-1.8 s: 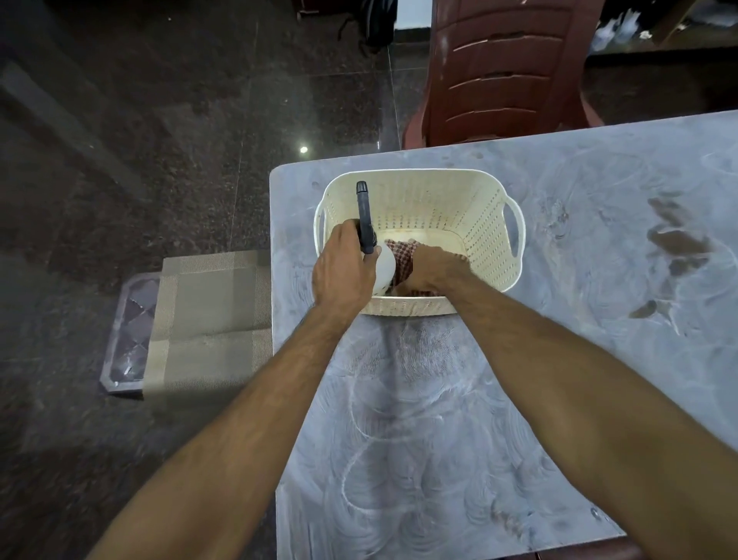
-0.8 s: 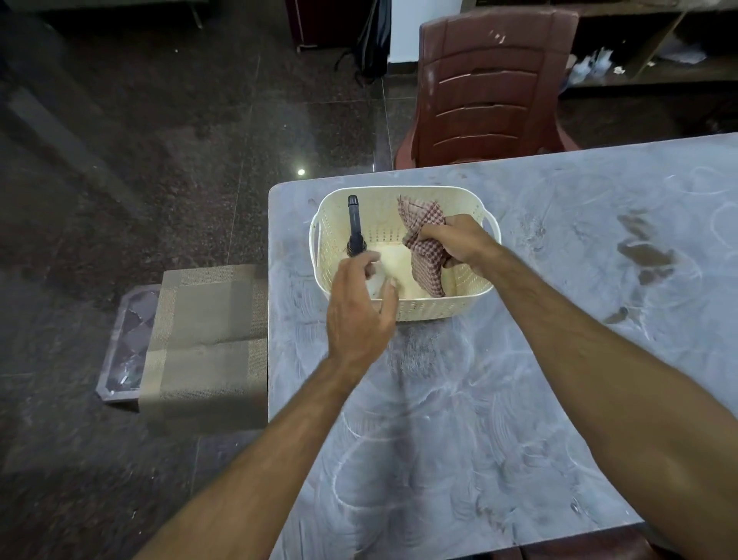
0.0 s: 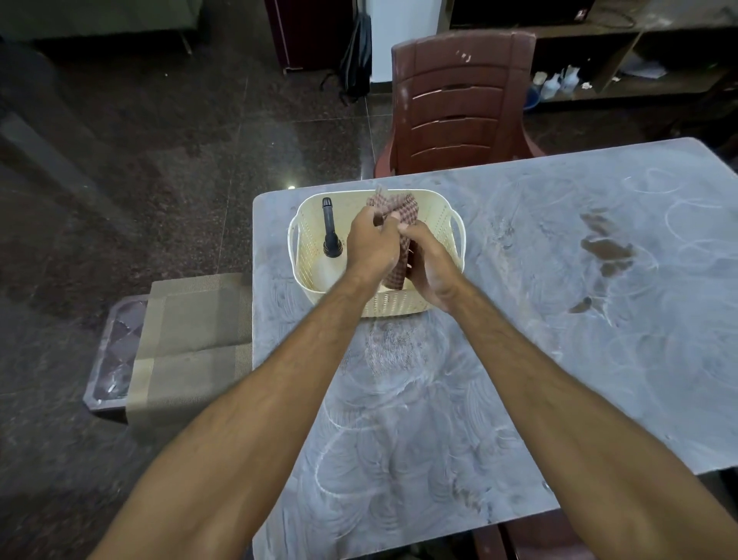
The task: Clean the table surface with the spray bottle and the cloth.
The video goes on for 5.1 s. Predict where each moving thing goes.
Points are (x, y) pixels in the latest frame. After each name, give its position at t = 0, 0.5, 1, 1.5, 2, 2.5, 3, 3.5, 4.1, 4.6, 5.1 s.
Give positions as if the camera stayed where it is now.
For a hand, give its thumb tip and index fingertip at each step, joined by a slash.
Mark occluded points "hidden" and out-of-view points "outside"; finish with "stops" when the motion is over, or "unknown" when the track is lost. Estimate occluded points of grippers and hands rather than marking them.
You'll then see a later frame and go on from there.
white spray bottle with black trigger: (332, 256) (332, 256) (335, 255) (344, 251) (323, 237) (243, 486) outside outside outside outside outside
red checkered cloth: (398, 231) (396, 242) (403, 243) (404, 243) (426, 224) (418, 263) (397, 338) (441, 351) (474, 352) (465, 364) (431, 395)
left hand: (391, 211)/(394, 212) (349, 225)/(356, 220) (360, 260)/(335, 225) (360, 252)/(344, 217) (325, 178)/(315, 159) (264, 375)/(266, 371) (255, 468)/(255, 488) (322, 477)/(311, 496) (364, 456)/(350, 480) (338, 518)/(323, 528) outside
right hand: (392, 233)/(384, 231) (405, 238)/(399, 226) (417, 220)/(412, 219) (419, 220)/(413, 221) (442, 198)/(435, 198) (435, 239)/(427, 235) (414, 315)/(406, 310) (460, 328)/(451, 320) (494, 328)/(483, 324) (485, 341)/(475, 339) (446, 373)/(438, 369)

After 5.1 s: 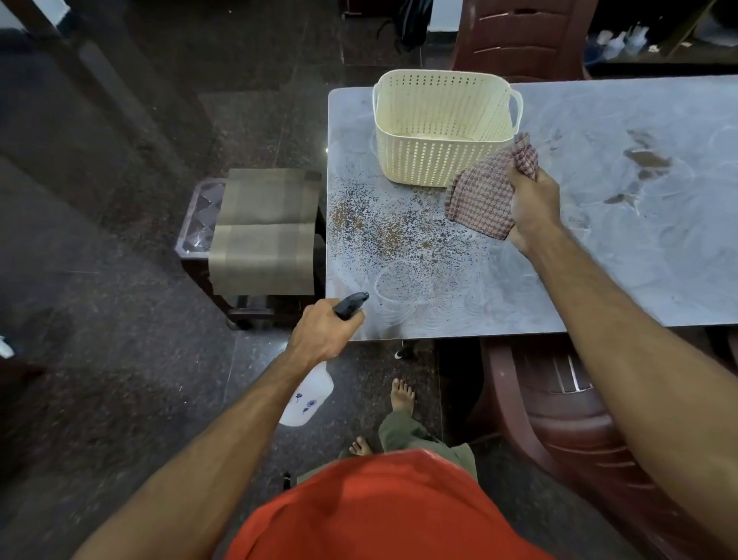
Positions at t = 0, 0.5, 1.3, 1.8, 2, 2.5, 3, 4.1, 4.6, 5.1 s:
white spray bottle with black trigger: (315, 372) (298, 387) (293, 391) (301, 381) (309, 362) (322, 317) (321, 278) (299, 259) (288, 269) (287, 304)
red checkered cloth: (488, 191) (478, 215) (459, 218) (470, 222) (431, 282) (423, 282) (428, 269) (382, 245) (347, 256) (358, 270)
left hand: (363, 312)/(342, 331) (338, 323)/(324, 334) (325, 323)/(320, 337) (341, 315)/(330, 326) (347, 300)/(337, 311) (353, 257)/(344, 270) (343, 221)/(340, 231) (310, 203)/(309, 214) (298, 209)/(294, 222) (299, 243)/(296, 249)
right hand: (503, 170)/(498, 165) (488, 193)/(482, 187) (469, 196)/(462, 189) (475, 221)/(470, 211) (429, 307)/(430, 281) (408, 287)/(414, 259) (419, 277)/(423, 252) (369, 255)/(366, 233) (323, 271)/(322, 247) (337, 280)/(341, 254)

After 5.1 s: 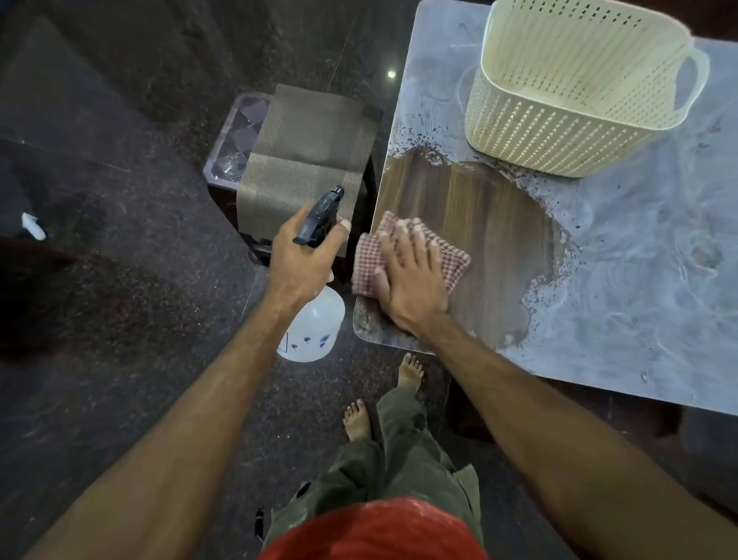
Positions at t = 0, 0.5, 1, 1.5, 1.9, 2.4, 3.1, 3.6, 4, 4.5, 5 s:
white spray bottle with black trigger: (312, 297) (328, 308) (382, 294) (433, 268) (460, 248) (468, 237) (494, 242) (506, 274) (512, 282) (556, 281) (572, 284)
red checkered cloth: (406, 259) (484, 297) (546, 313) (557, 317) (534, 270) (580, 221) (550, 248) (573, 312) (655, 338) (596, 323) (597, 325)
left hand: (343, 221)/(338, 226) (368, 231)/(365, 234) (434, 224)/(424, 229) (495, 205)/(482, 209) (521, 189)/(512, 193) (523, 181)/(517, 185) (560, 191)/(549, 194) (579, 227)/(572, 229) (593, 241)/(579, 243) (665, 250)/(627, 258) (690, 270)/(653, 273)
right hand: (378, 267)/(389, 232) (462, 304)/(472, 269) (524, 311)/(543, 281) (532, 316)/(550, 286) (510, 274)/(525, 248) (558, 204)/(584, 195) (528, 246)/(548, 224) (544, 304)/(571, 282) (637, 321)/(664, 311) (567, 308)/(593, 292) (567, 310)/(594, 293)

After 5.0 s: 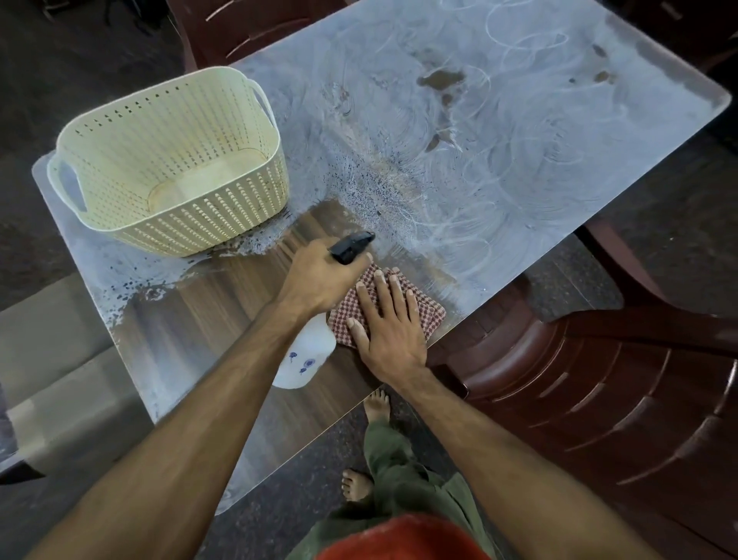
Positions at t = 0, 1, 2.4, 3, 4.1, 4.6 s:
white spray bottle with black trigger: (311, 327) (344, 336) (319, 255) (294, 229) (337, 224) (379, 237)
red checkered cloth: (384, 307) (412, 313) (403, 272) (362, 241) (399, 196) (485, 207)
left hand: (368, 249)/(357, 265) (422, 272)/(403, 278) (365, 169)/(354, 179) (322, 148)/(317, 157) (373, 150)/(364, 168) (424, 168)/(418, 176)
right hand: (354, 319)/(364, 285) (358, 318)/(367, 295) (377, 284)/(389, 252) (338, 261)/(342, 229) (368, 210)/(376, 182) (457, 209)/(472, 187)

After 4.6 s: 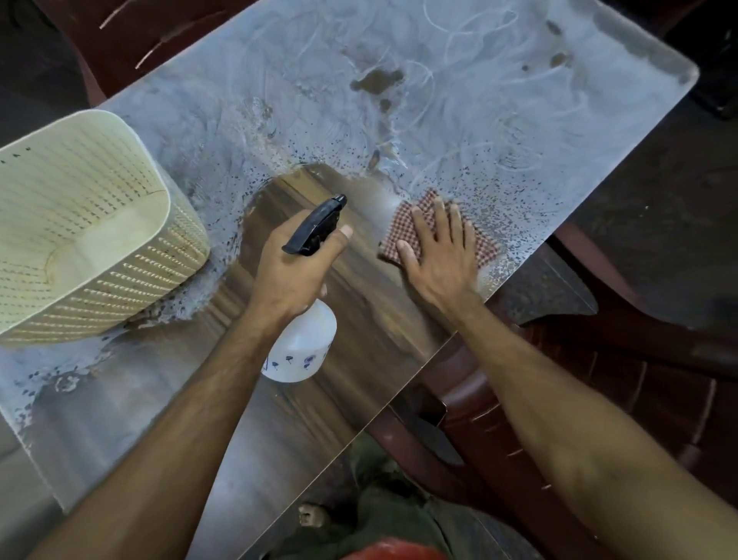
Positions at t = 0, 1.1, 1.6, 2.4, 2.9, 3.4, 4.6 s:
white spray bottle with black trigger: (301, 313) (303, 272) (289, 242) (291, 248) (339, 266) (398, 263) (345, 201)
red checkered cloth: (436, 234) (470, 202) (415, 225) (435, 197) (431, 243) (485, 233) (461, 230)
left hand: (344, 224)/(341, 232) (346, 187)/(335, 196) (328, 158)/(324, 166) (331, 168)/(325, 179) (400, 195)/(390, 199) (488, 206)/(468, 220) (399, 114)/(376, 142)
right hand: (404, 241)/(420, 210) (437, 198)/(462, 175) (387, 237)/(399, 202) (406, 204)/(422, 174) (400, 255)/(416, 223) (434, 236)/(456, 209) (429, 231)/(451, 206)

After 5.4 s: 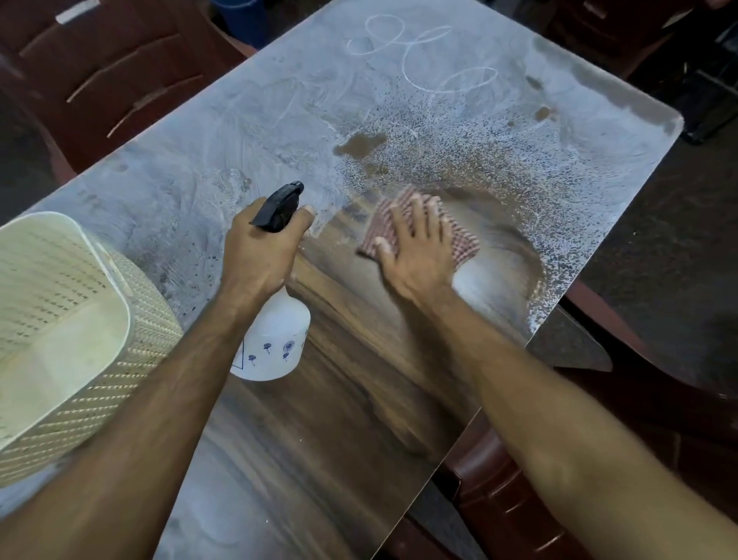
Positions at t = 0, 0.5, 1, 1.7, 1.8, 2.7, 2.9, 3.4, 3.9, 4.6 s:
white spray bottle with black trigger: (272, 306) (257, 291) (280, 277) (360, 285) (371, 290) (388, 246) (376, 245) (351, 256) (348, 334) outside
red checkered cloth: (417, 231) (399, 183) (422, 240) (535, 237) (521, 239) (538, 227) (552, 184) (504, 160) (528, 166) outside
left hand: (313, 197)/(295, 216) (284, 188)/(282, 196) (314, 180)/(311, 191) (411, 194)/(403, 205) (422, 198)/(412, 209) (443, 158)/(434, 166) (429, 161)/(420, 170) (392, 165)/(391, 168) (399, 222)/(394, 237) outside
right hand: (380, 237)/(400, 208) (363, 182)/(385, 157) (391, 251)/(400, 216) (502, 233)/(524, 207) (482, 239)/(503, 210) (505, 226)/(529, 202) (515, 171)/(549, 154) (475, 147)/(491, 133) (525, 164)/(510, 168) outside

